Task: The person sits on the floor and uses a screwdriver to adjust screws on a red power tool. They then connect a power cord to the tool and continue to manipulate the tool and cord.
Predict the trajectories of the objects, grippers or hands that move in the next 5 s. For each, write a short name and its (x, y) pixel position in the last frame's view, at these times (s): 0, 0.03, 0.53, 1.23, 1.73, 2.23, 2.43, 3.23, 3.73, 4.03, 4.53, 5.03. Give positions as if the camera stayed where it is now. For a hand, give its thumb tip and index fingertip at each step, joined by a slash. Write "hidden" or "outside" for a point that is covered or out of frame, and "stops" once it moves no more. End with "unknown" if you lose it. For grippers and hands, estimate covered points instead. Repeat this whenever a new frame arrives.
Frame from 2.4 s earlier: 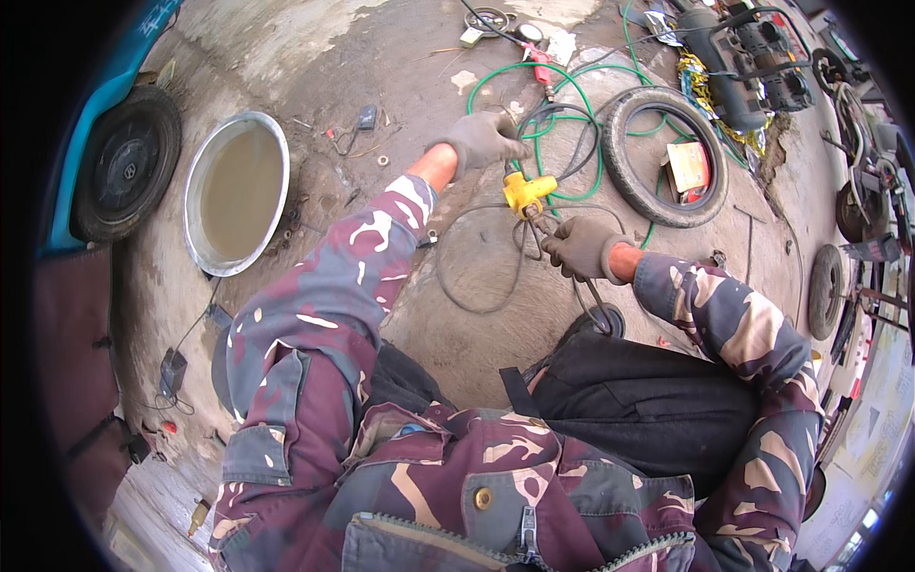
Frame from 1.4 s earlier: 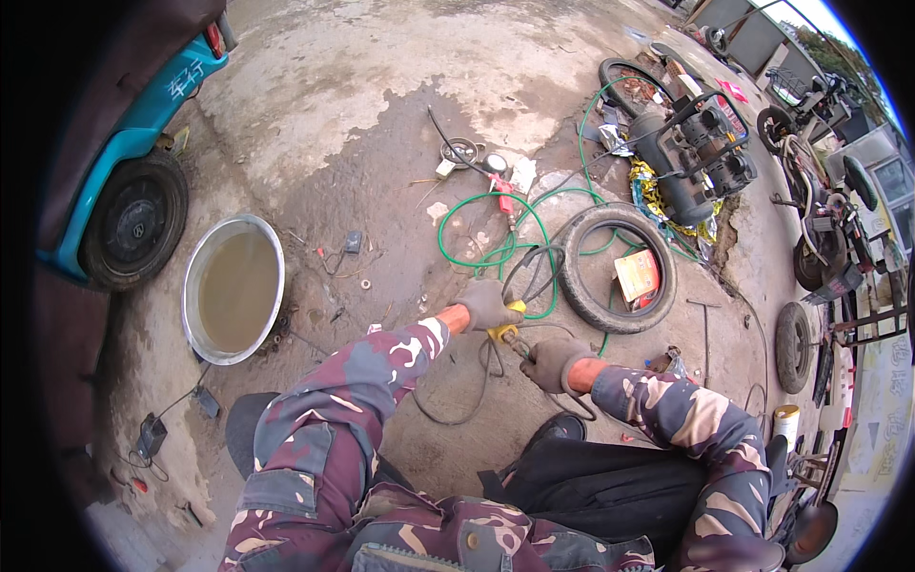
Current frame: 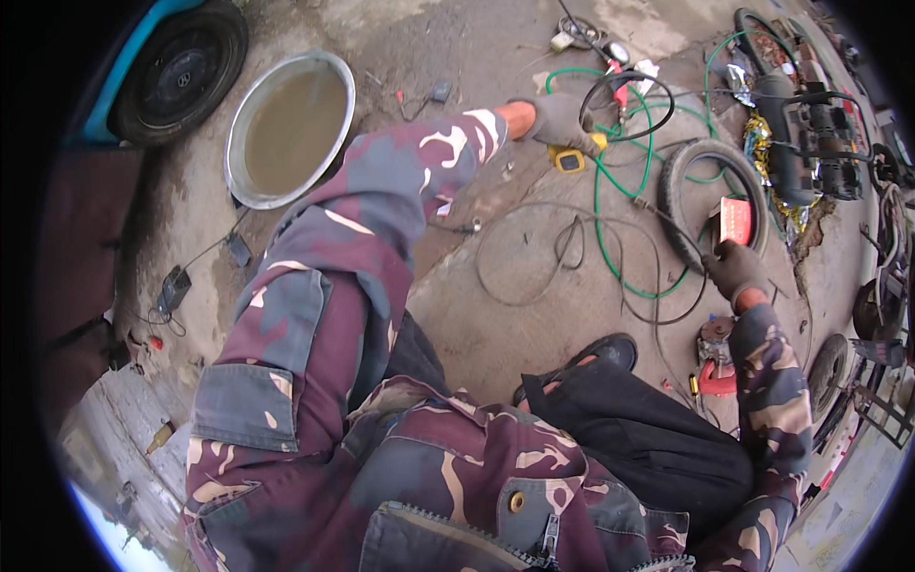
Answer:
yellow extension socket: (572, 156) (570, 157) (569, 178) (574, 178) (559, 174) (520, 159) (508, 164) (506, 174) (508, 182) (512, 185) (517, 193) (517, 197)
black power plug with cord: (469, 227) (469, 227) (469, 227) (469, 227) (475, 221) (477, 202) (481, 191) (492, 189) (497, 201) (498, 202) stops
left hand: (602, 148)/(609, 117) (601, 149)/(608, 118) (594, 179)/(582, 162) (594, 179)/(580, 166) (578, 173)/(569, 160) (542, 160)/(540, 148) (527, 163)/(529, 152) (520, 175)/(525, 164) (522, 186)/(529, 176) (526, 187)/(535, 177) (526, 196)/(535, 184) (526, 200)/(537, 186)
right hand: (706, 261)/(717, 254) (700, 258)/(711, 251) (552, 297)/(565, 295) (444, 220)/(432, 233) (459, 216)/(454, 214) (466, 200)/(448, 197) (476, 189)/(452, 186) (492, 189)/(473, 189) (499, 196)/(485, 196) (501, 198)/(482, 197) (500, 202)/(484, 199) (489, 208)/(478, 203)

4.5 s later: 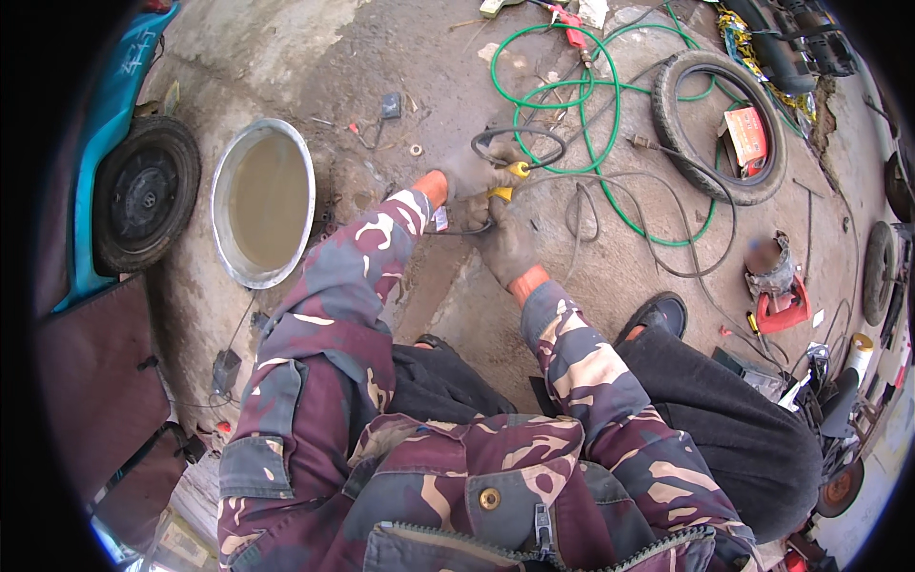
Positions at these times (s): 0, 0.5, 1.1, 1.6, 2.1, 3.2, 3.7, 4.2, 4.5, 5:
yellow extension socket: (503, 187) (507, 190) (517, 188) (553, 184) stops
red electric circular saw: (776, 286) (776, 286) (776, 286) (776, 286) (771, 285) (787, 277) (739, 281) (742, 266) (740, 264) (732, 269)
left hand: (517, 183)/(523, 166) (520, 186)/(526, 166) (480, 166)/(512, 151) (559, 131)/(577, 119) (593, 146)/(602, 135) (617, 251)/(624, 226) (655, 274)/(664, 254) (661, 269)/(668, 256) (664, 262)/(670, 249) (674, 250)/(680, 234)
right hand: (492, 200)/(475, 202) (484, 209)/(472, 207) (506, 300)/(524, 303) (827, 277)/(813, 284) (787, 296)/(781, 298) (813, 265)/(800, 258) (772, 254)/(761, 259) (785, 242)/(768, 244) (780, 240)/(759, 239) (778, 258)/(751, 252)

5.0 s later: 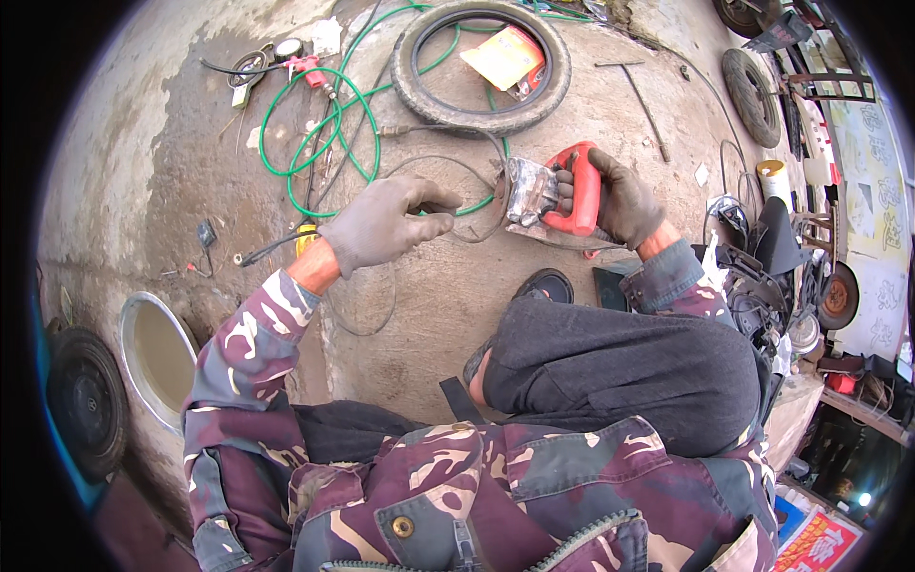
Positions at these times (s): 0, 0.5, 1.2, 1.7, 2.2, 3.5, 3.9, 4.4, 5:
red electric circular saw: (553, 192) (549, 194) (563, 178) (579, 184) (583, 189) (566, 162) (565, 160) (505, 167) (471, 188)
left hand: (445, 223)/(452, 202) (450, 229)/(456, 209) (464, 228)/(468, 207) (451, 225)/(455, 208) (451, 231)/(454, 215) (455, 222)/(461, 206) (480, 219)/(490, 195) (499, 197)/(483, 162) (432, 199)/(425, 185)
right hand: (594, 150)/(565, 163) (598, 157)/(568, 162) (573, 145)/(568, 159) (610, 168)/(608, 167) (621, 173)/(617, 171) (581, 126)/(578, 132) (594, 136)/(578, 136) (517, 164)/(496, 149) (531, 131)/(499, 132)

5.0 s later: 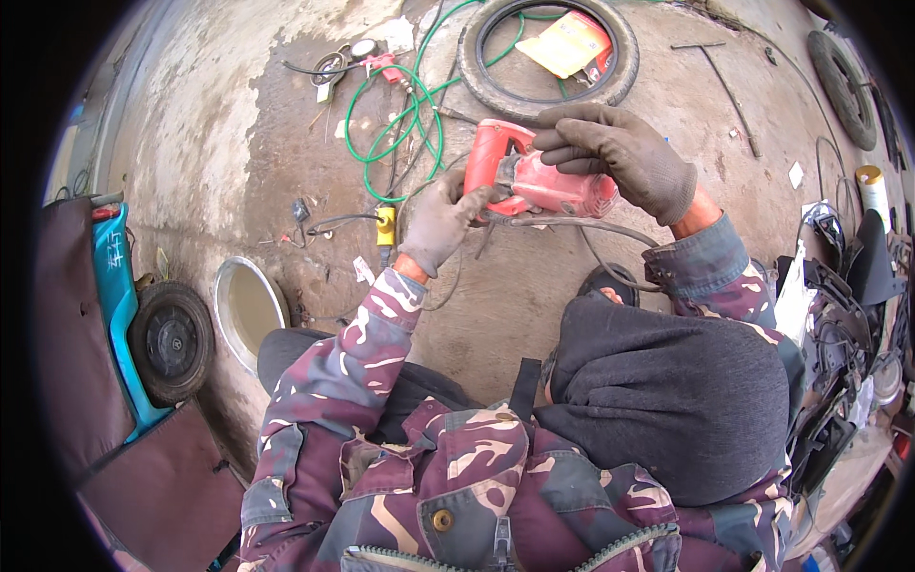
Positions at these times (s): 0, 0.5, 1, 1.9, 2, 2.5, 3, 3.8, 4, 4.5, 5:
red electric circular saw: (536, 177) (531, 178) (537, 176) (532, 175) (529, 174) (531, 178) (570, 213) (587, 204) (591, 200) (628, 172) (618, 172)
left hand: (489, 188)/(488, 174) (482, 177)/(479, 174) (482, 173)/(480, 169) (497, 157)/(491, 156) (497, 156)/(489, 156) (480, 157)/(509, 154) (548, 208)/(573, 213) (570, 177)/(604, 188) (574, 178)/(612, 182) (576, 195)/(589, 204) (596, 199)/(624, 221)
right hand: (568, 119)/(543, 121) (543, 139)/(533, 132) (559, 121)/(549, 114) (550, 154)/(551, 133) (548, 164)/(551, 141) (567, 173)/(566, 146) (602, 216)/(598, 182) (626, 198)/(599, 197) (631, 188)/(601, 192) (690, 148)/(645, 156) (686, 149)/(644, 158)

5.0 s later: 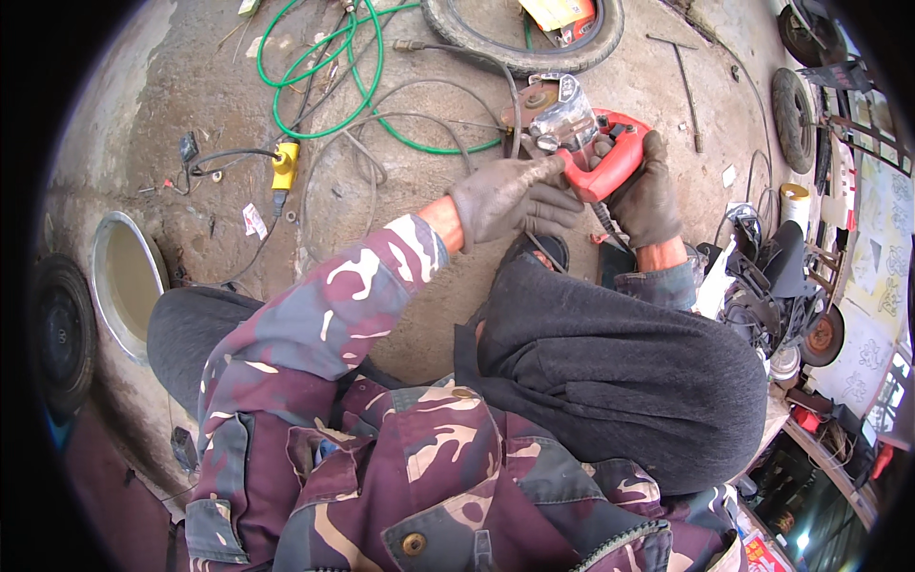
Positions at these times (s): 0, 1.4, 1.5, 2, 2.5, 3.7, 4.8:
red electric circular saw: (583, 139) (589, 157) (595, 159) (606, 166) (608, 174) (602, 173) (571, 169)
left hand: (563, 161)/(579, 188) (576, 183)/(589, 215) (584, 182)/(594, 204) (603, 191)/(602, 215) (598, 203)/(594, 230) (593, 206)/(592, 220) (544, 169)/(519, 181)
right hand: (658, 134)/(607, 130) (616, 199)/(604, 225) (624, 197)/(615, 231) (646, 202)/(619, 235) (653, 222)/(613, 241) (662, 202)/(625, 185) (630, 191)/(590, 172)

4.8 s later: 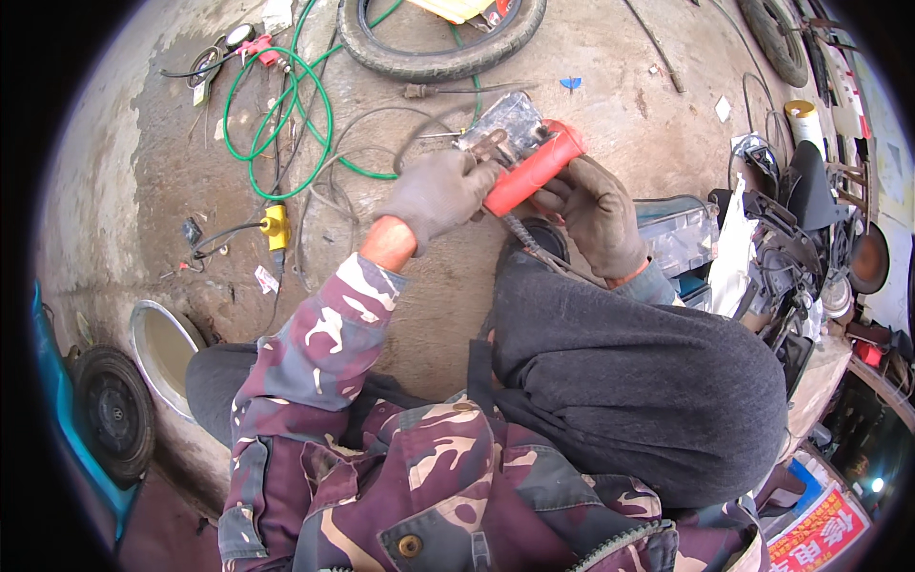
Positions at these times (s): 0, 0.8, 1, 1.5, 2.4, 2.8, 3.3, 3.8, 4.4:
red electric circular saw: (526, 154) (495, 126) (488, 117) (470, 108) (463, 108) (462, 108) (461, 110) (469, 110) (490, 129)
left hand: (499, 163)/(484, 182) (485, 110)/(471, 92) (452, 83)/(447, 81) (422, 71)/(423, 68) (409, 70)/(411, 67) (409, 70)/(413, 69) (396, 72)/(399, 70) (427, 91)/(425, 94) (554, 150)/(541, 134)
right hand: (592, 159)/(547, 151) (618, 136)/(573, 128) (638, 135)/(595, 126) (603, 135)/(570, 130) (592, 136)/(559, 130) (581, 145)/(558, 141) (561, 144)/(538, 133) (548, 146)/(534, 135) (568, 106)/(557, 114)

